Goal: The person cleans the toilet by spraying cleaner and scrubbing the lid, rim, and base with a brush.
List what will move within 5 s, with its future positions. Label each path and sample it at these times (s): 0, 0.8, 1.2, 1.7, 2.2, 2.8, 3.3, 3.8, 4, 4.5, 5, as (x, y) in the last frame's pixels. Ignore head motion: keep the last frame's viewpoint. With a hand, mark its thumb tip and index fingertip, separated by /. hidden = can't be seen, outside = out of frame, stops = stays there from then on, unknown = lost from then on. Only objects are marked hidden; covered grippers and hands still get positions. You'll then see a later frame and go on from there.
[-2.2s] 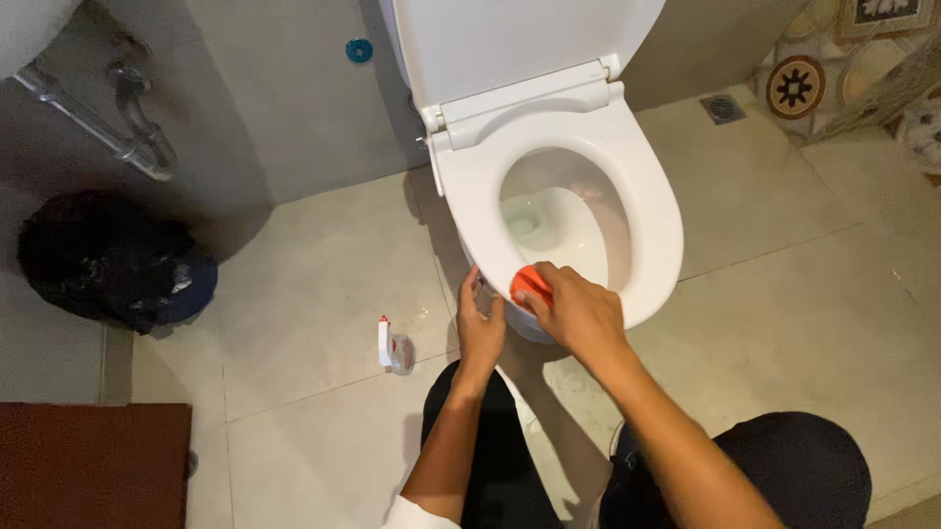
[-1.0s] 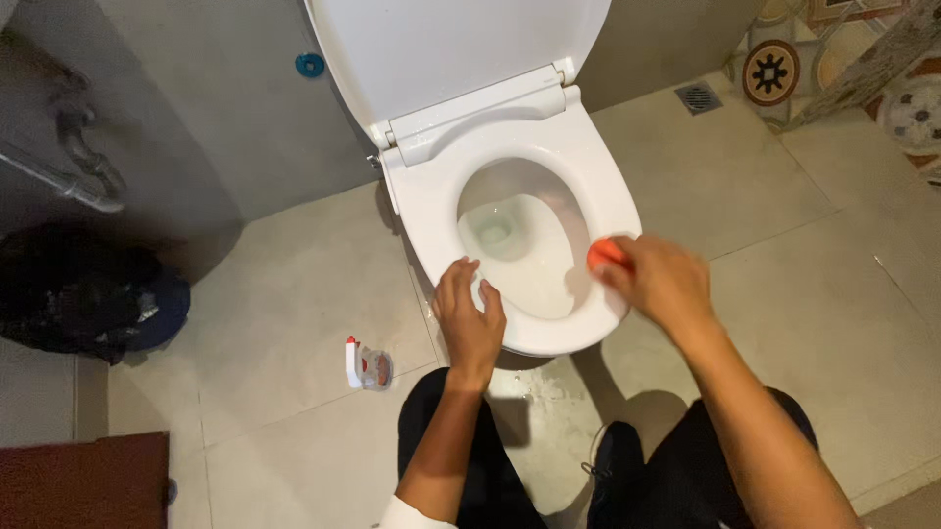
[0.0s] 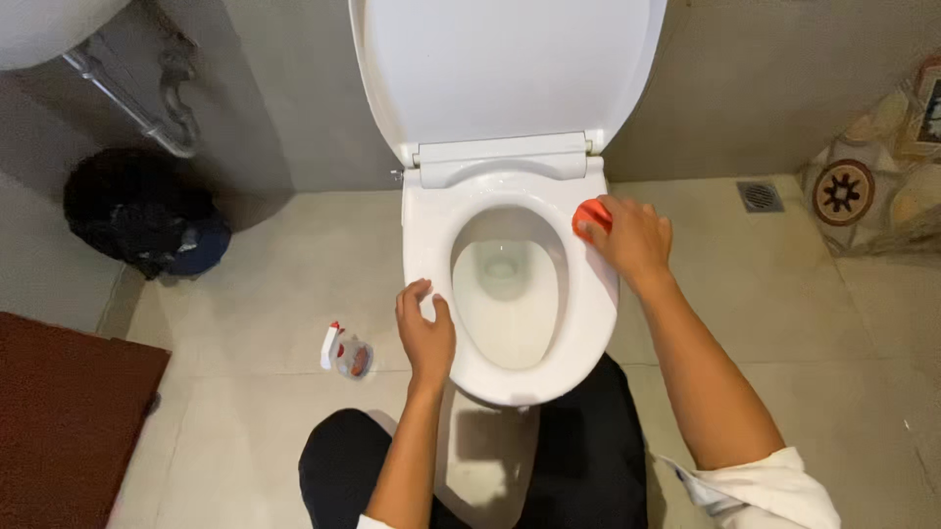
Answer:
orange scrub brush: (600, 220) (524, 186) (582, 198) (435, 201) (544, 182) (419, 213) (407, 243) (420, 319) (427, 315) (496, 391) (545, 349)
left hand: (440, 306)/(434, 292) (434, 281)/(427, 269) (437, 286)/(422, 270) (437, 286)/(417, 265) (437, 286)/(415, 267) (416, 296)/(400, 271) (397, 297)/(393, 285) (400, 338)/(411, 336) (402, 359)/(407, 355) (426, 372)/(429, 364) (405, 361)/(409, 353)
right hand: (589, 234)/(599, 214) (517, 202)/(518, 179) (571, 208)/(575, 185) (426, 219)/(428, 194) (533, 192)/(542, 169) (397, 237)/(394, 215) (398, 249)/(399, 228) (407, 325)/(413, 302) (418, 321)/(429, 300) (484, 396)/(493, 364) (534, 354)/(560, 333)

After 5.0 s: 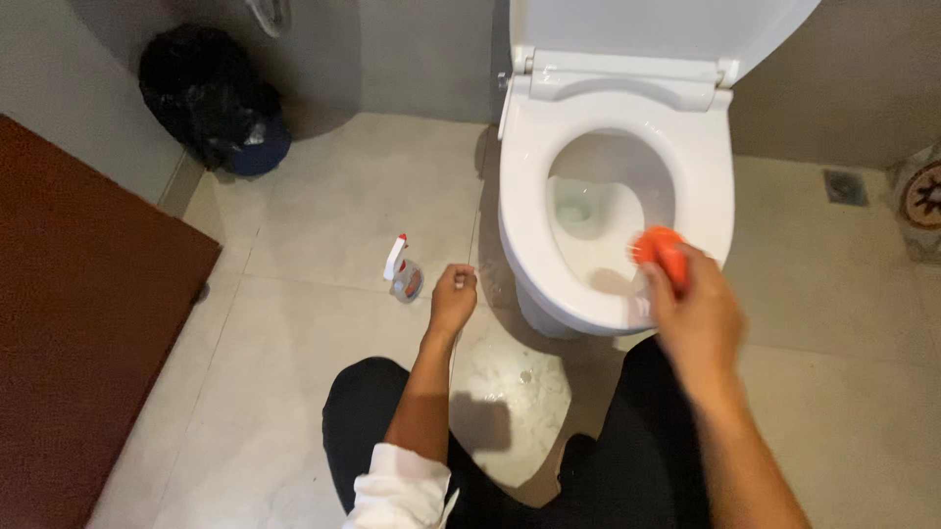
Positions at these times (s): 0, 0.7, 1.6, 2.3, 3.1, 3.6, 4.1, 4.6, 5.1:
orange scrub brush: (665, 260) (471, 306) (464, 320) stops
white toilet seat ring: (615, 209) (615, 209) (615, 209) (606, 206) (632, 182) (648, 115) outside outside outside
left hand: (470, 276)/(473, 270) (471, 312)/(468, 312) (500, 304)/(504, 309) (564, 315)/(560, 309) (589, 241)/(596, 217) (620, 128)/(626, 106) (638, 21)/outside (592, 70)/(593, 10) (593, 61)/(581, 18)
right hand: (648, 265)/(677, 250) (462, 312)/(469, 304) (509, 301)/(505, 294) (623, 349)/(629, 330) (672, 298)/(697, 276) (717, 148)/(756, 110) outside (689, 29)/outside (686, 20)/outside

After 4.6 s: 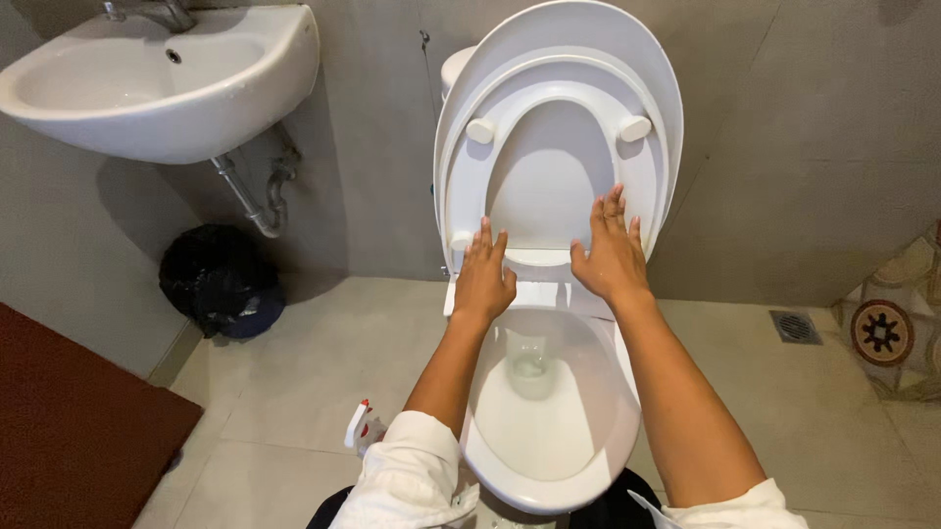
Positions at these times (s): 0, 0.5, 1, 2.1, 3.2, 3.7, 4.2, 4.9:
orange scrub brush: (435, 485) (435, 485) (435, 485) (435, 485) (428, 491) (435, 414) (672, 363) (661, 351)
clear spray bottle with white and red trigger: (363, 429) (363, 429) (363, 429) (363, 429) (365, 441) (344, 403) (445, 372) (468, 325)
left hand: (509, 272)/(505, 230) (511, 264)/(500, 232) (501, 283)/(501, 253) (325, 446)/(333, 436) (373, 441)/(367, 425) (349, 391)/(347, 387) (467, 345)/(456, 350) (484, 298)/(479, 313)
right hand: (575, 244)/(601, 199) (573, 238)/(596, 197) (572, 244)/(597, 202) (366, 386)/(360, 371) (420, 497)/(415, 486) (417, 459)/(408, 452) (639, 380)/(629, 363) (632, 371)/(622, 351)

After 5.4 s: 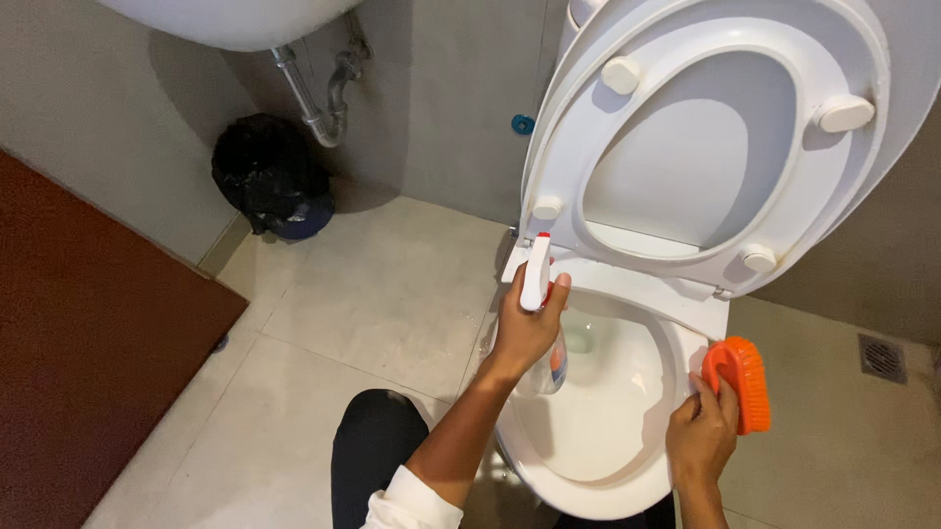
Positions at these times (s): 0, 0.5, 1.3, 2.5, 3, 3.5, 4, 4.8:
orange scrub brush: (740, 385) (740, 388) (740, 386) (718, 358) (718, 368) (729, 383) stops
clear spray bottle with white and red trigger: (540, 309) (538, 289) (574, 245) (645, 215) (691, 217) (757, 263) (737, 320) (671, 361)
left hand: (564, 282)/(555, 263) (564, 261)/(552, 274) (608, 216)/(583, 241) (700, 175)/(658, 214) (754, 199)/(730, 181) (837, 253)/(806, 231) (809, 311)/(784, 313) (724, 347)/(707, 335)
right hand: (698, 400)/(692, 377) (701, 400)/(693, 379) (697, 398)/(695, 377) (695, 347)/(689, 352) (680, 369)/(697, 352) (690, 387)/(688, 367) (687, 392)/(686, 369) (688, 399)/(684, 375)

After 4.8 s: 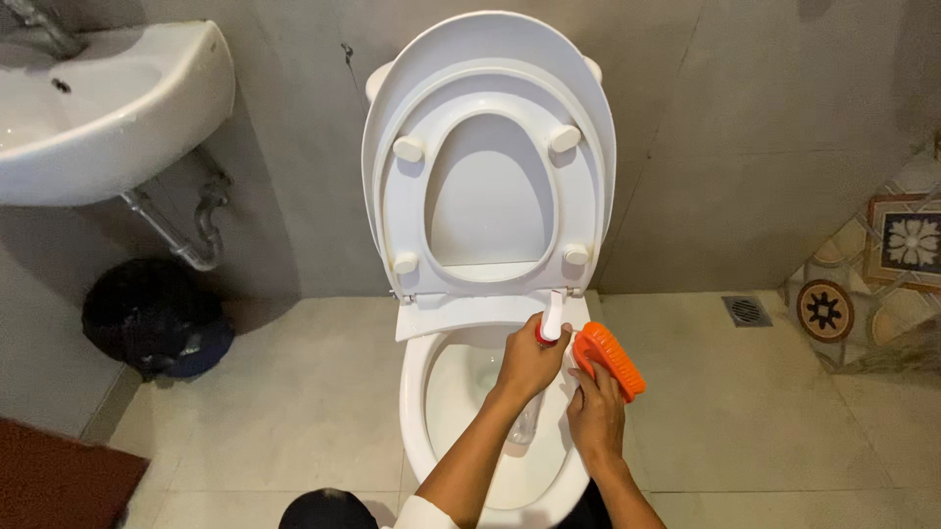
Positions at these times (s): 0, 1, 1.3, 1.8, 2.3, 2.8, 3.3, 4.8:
orange scrub brush: (610, 361) (599, 359) (607, 361) (611, 360) (510, 365) (347, 444) (365, 439) (427, 321)
clear spray bottle with white and red trigger: (543, 356) (491, 372) (484, 372) (435, 376) (358, 400) (309, 452) (327, 452) (336, 445)
left hand: (568, 326)/(560, 323) (511, 345)/(503, 363) (497, 340)/(493, 360) (448, 340)/(444, 349) (370, 383)/(356, 347) (311, 453)/(306, 428) (324, 449)/(323, 435) (440, 370)/(398, 336)
right hand: (583, 389)/(572, 368) (579, 407)/(566, 382) (579, 398)/(567, 377) (585, 399)/(571, 377) (501, 398)/(490, 381) (338, 462)/(333, 450) (354, 461)/(349, 451) (411, 333)/(418, 320)

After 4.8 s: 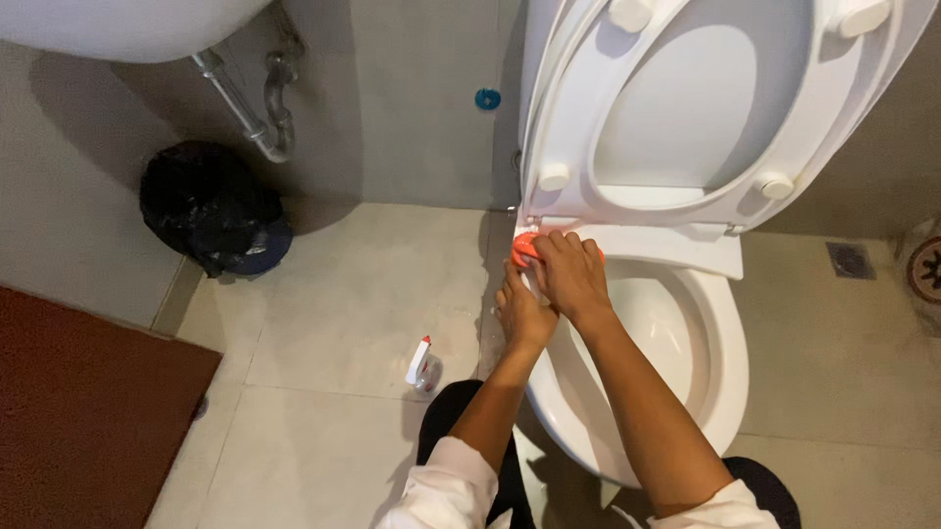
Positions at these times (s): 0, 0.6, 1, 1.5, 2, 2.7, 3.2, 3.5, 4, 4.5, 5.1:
orange scrub brush: (550, 251) (545, 246) (675, 242) (633, 236) (717, 252) (560, 249) (599, 242) (652, 248) (625, 234) (604, 229) (566, 223)
left hand: (559, 306)/(509, 264) (556, 302)/(508, 260) (550, 287)/(507, 257) (548, 275)/(507, 257) (548, 276)/(505, 261) (545, 285)/(505, 262) (547, 297)/(507, 269) (544, 290)/(504, 267) (544, 289)/(504, 265) (500, 190)/(495, 167) (535, 118)/(521, 104)
right hand: (530, 263)/(537, 248) (523, 256)/(525, 247) (661, 256)/(664, 241) (620, 253)/(622, 239) (719, 264)/(720, 250) (540, 269)/(537, 253) (589, 264)/(587, 249) (630, 261)/(649, 255) (594, 259)/(596, 244) (570, 255)/(574, 243) (534, 246)/(538, 235)

